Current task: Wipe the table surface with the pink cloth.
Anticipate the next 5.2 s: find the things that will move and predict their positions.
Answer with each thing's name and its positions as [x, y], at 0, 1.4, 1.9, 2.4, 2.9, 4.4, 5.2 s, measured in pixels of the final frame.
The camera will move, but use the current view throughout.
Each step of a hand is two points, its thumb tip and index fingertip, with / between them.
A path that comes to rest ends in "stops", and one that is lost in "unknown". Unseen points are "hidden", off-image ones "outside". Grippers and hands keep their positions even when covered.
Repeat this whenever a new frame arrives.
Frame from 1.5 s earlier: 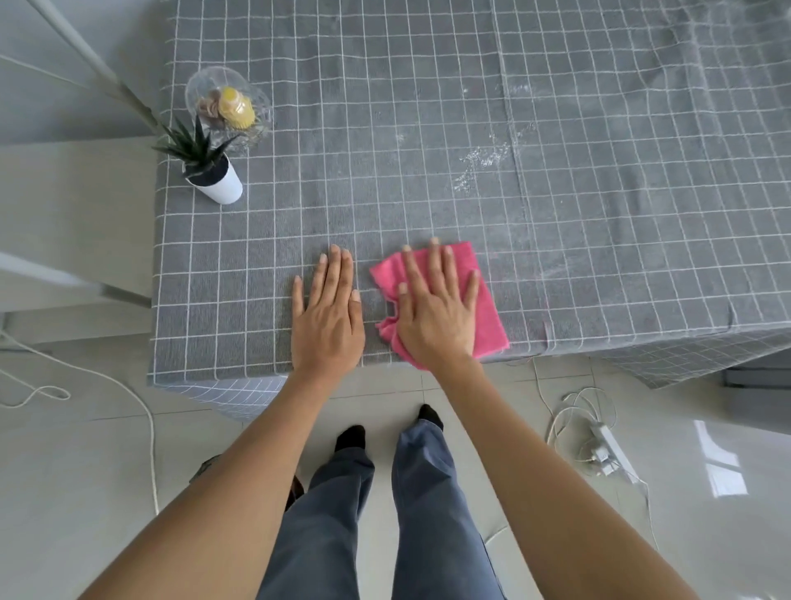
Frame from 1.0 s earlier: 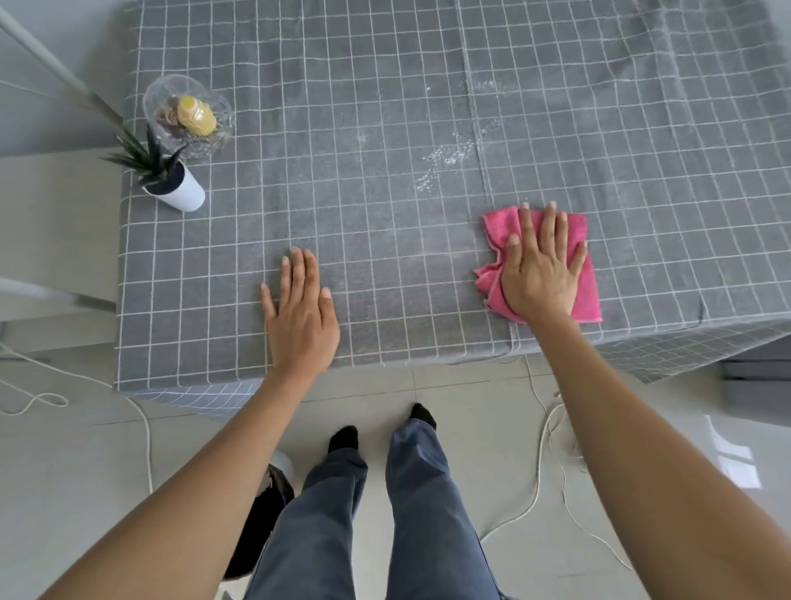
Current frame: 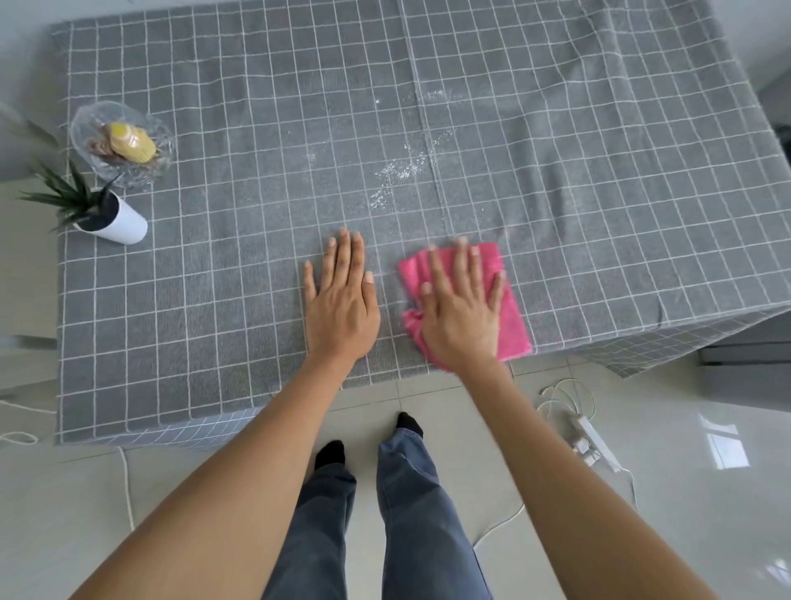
pink cloth: [466, 304] [481, 268] [535, 226] [504, 236] [474, 235] [403, 285] [438, 275]
left hand: [362, 275]/[349, 235] [346, 245]/[330, 211] [326, 211]/[312, 177] [325, 213]/[313, 176] [324, 212]/[310, 176] [292, 261]/[281, 223] [290, 262]/[278, 224]
right hand: [427, 283]/[438, 242] [451, 235]/[471, 203] [513, 193]/[528, 168] [479, 206]/[490, 174] [446, 200]/[475, 174] [362, 271]/[390, 225] [415, 244]/[438, 211]

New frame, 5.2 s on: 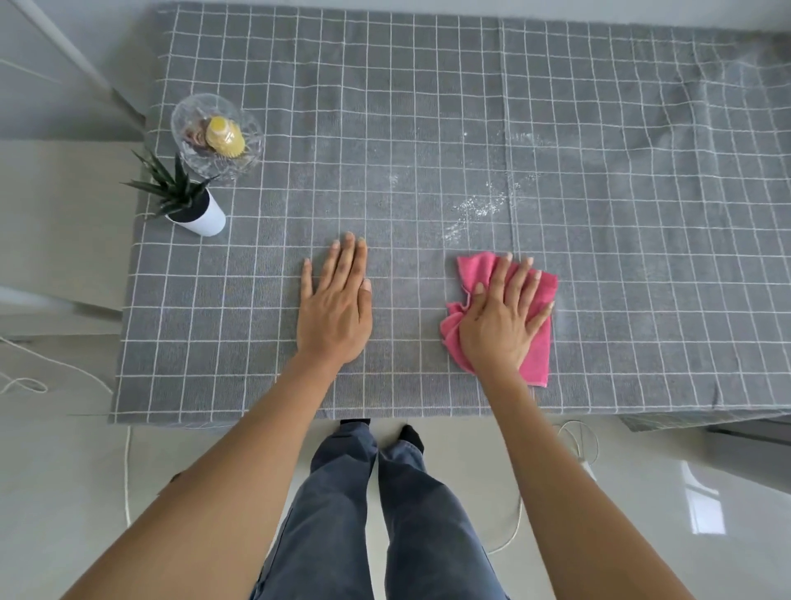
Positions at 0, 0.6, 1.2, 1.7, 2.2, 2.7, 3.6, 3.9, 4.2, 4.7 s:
pink cloth: [502, 318] [522, 309] [450, 238] [448, 228] [516, 225] [518, 222] [453, 235] [524, 227] [453, 247] [461, 245]
left hand: [361, 281]/[354, 241] [363, 280]/[356, 241] [366, 186]/[359, 149] stops
right hand: [485, 284]/[512, 255] [513, 274]/[541, 250] [427, 210]/[433, 178] [424, 207]/[433, 174] [507, 190]/[537, 174] [509, 188]/[533, 168] [429, 209]/[441, 178] [516, 194]/[536, 172] [426, 226]/[439, 190] [439, 222]/[461, 188]

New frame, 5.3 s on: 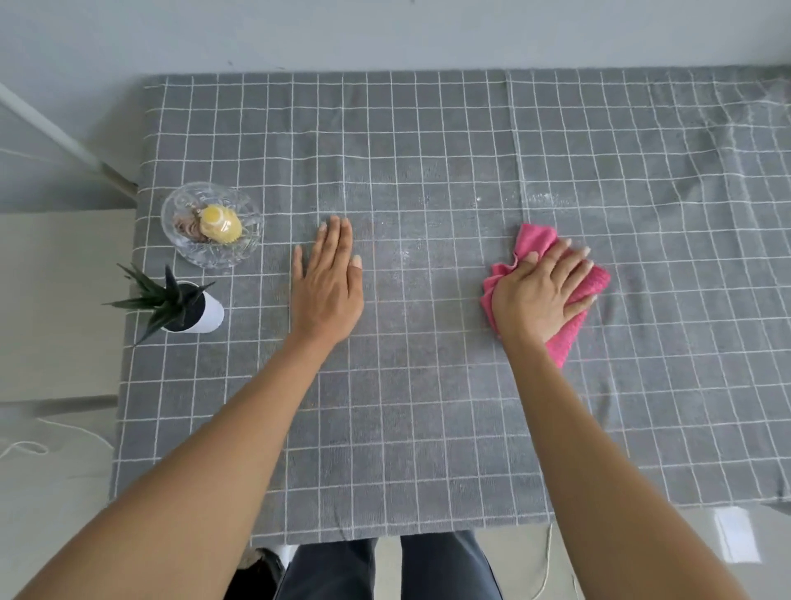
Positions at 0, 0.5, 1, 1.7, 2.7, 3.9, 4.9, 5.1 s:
pink cloth: [544, 292] [426, 263] [422, 275] [474, 267] [395, 240] [507, 212] [488, 204] [481, 204]
left hand: [352, 256]/[342, 219] [317, 248]/[310, 208] [316, 249]/[308, 208] [315, 248]/[307, 208] [317, 248]/[308, 208] [360, 191]/[352, 153] stops
right hand: [536, 256]/[567, 240] [410, 235]/[428, 200] [401, 251]/[421, 212] [460, 236]/[486, 206] [369, 218]/[385, 179] [498, 186]/[526, 160] [470, 175]/[482, 145] [456, 175]/[466, 145]

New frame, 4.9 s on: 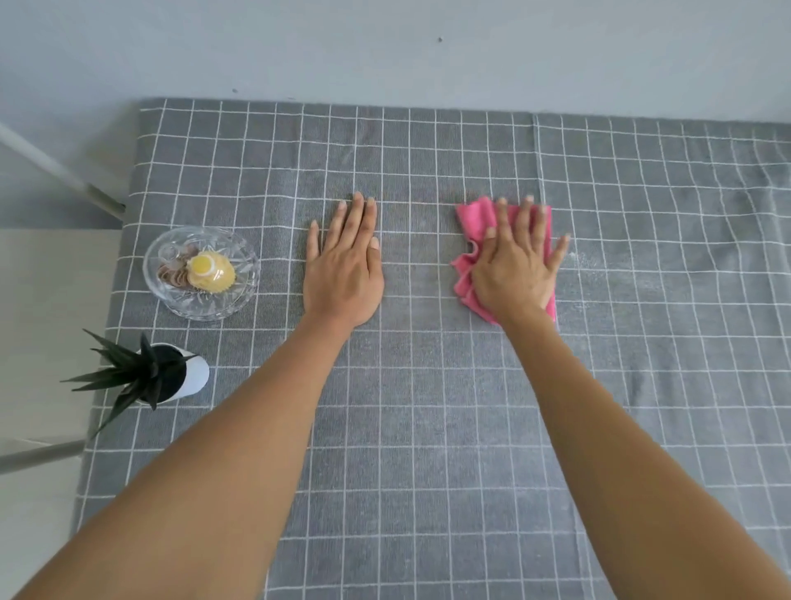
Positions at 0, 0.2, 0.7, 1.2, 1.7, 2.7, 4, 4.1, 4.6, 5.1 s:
pink cloth: [507, 260] [500, 260] [560, 281] [583, 285] [563, 289] [631, 276] [624, 323] [662, 326] [560, 303] [571, 298]
left hand: [369, 239]/[364, 198] [368, 240]/[363, 198] [370, 239]/[365, 199] [478, 253]/[470, 212] stops
right hand: [490, 228]/[504, 195] [474, 228]/[487, 195] [541, 250]/[551, 216] [562, 254]/[581, 222] [543, 260]/[559, 225] [619, 247]/[643, 221] [612, 294]/[637, 260] [653, 292]/[679, 266] [537, 278]/[546, 238] [549, 268]/[562, 232]

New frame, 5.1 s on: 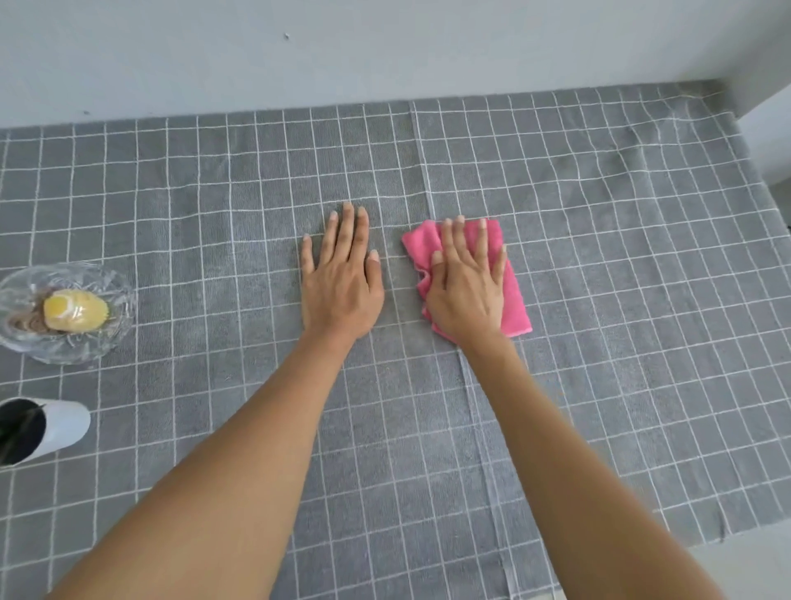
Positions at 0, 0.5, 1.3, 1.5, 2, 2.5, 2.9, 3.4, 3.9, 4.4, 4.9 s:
pink cloth: [466, 278] [469, 295] [385, 354] [442, 340] [521, 370] [430, 413] [432, 425] [466, 416] [224, 443] [226, 455] [326, 435]
left hand: [368, 251]/[354, 208] [367, 251]/[355, 210] [262, 348]/[249, 301] [261, 349]/[249, 303] [250, 360]/[232, 312] [218, 414]/[203, 363] [219, 414]/[206, 362] [183, 464]/[169, 409] [125, 498]/[117, 440] [124, 498]/[114, 442] [120, 499]/[108, 440]
right hand: [439, 251]/[448, 215] [440, 277]/[437, 238] [345, 345]/[343, 301] [416, 323]/[425, 276] [510, 340]/[546, 319] [409, 390]/[420, 341] [405, 400]/[409, 352] [439, 383]/[471, 347] [174, 437]/[177, 381] [169, 456]/[187, 389] [289, 409]/[314, 359]

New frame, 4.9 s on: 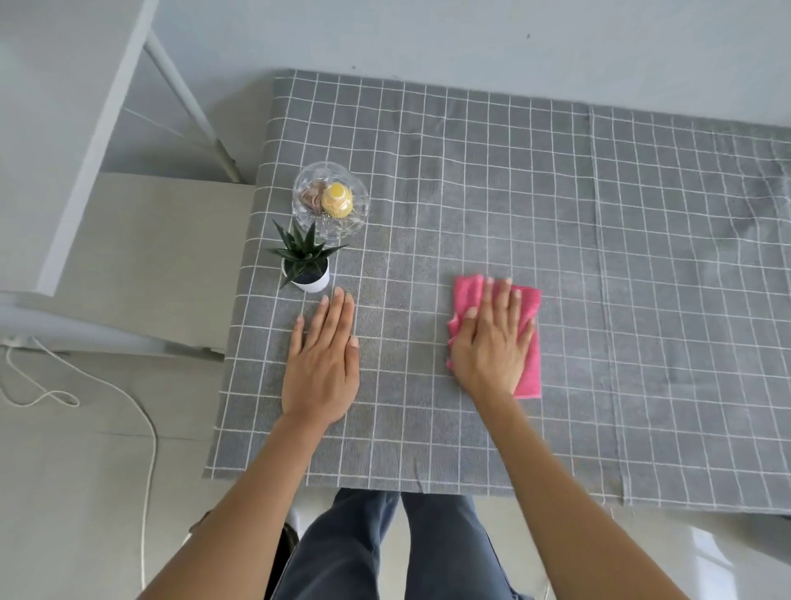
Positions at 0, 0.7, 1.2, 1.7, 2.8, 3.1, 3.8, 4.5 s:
pink cloth: [496, 335] [515, 348] [471, 351] [485, 348] [485, 345] [482, 343] [488, 311] [481, 335]
left hand: [348, 337]/[342, 296] [349, 339]/[342, 297] [350, 338]/[345, 298] [379, 355]/[369, 310] [476, 381]/[465, 323] [442, 371]/[460, 323] [471, 265]/[492, 243] [455, 371]/[459, 308]
right hand: [473, 308]/[496, 277] [496, 319]/[520, 291] [449, 328]/[460, 292] [454, 326]/[481, 291] [519, 398]/[523, 335] [514, 403]/[514, 346] [544, 283]/[559, 235] [492, 375]/[490, 325]

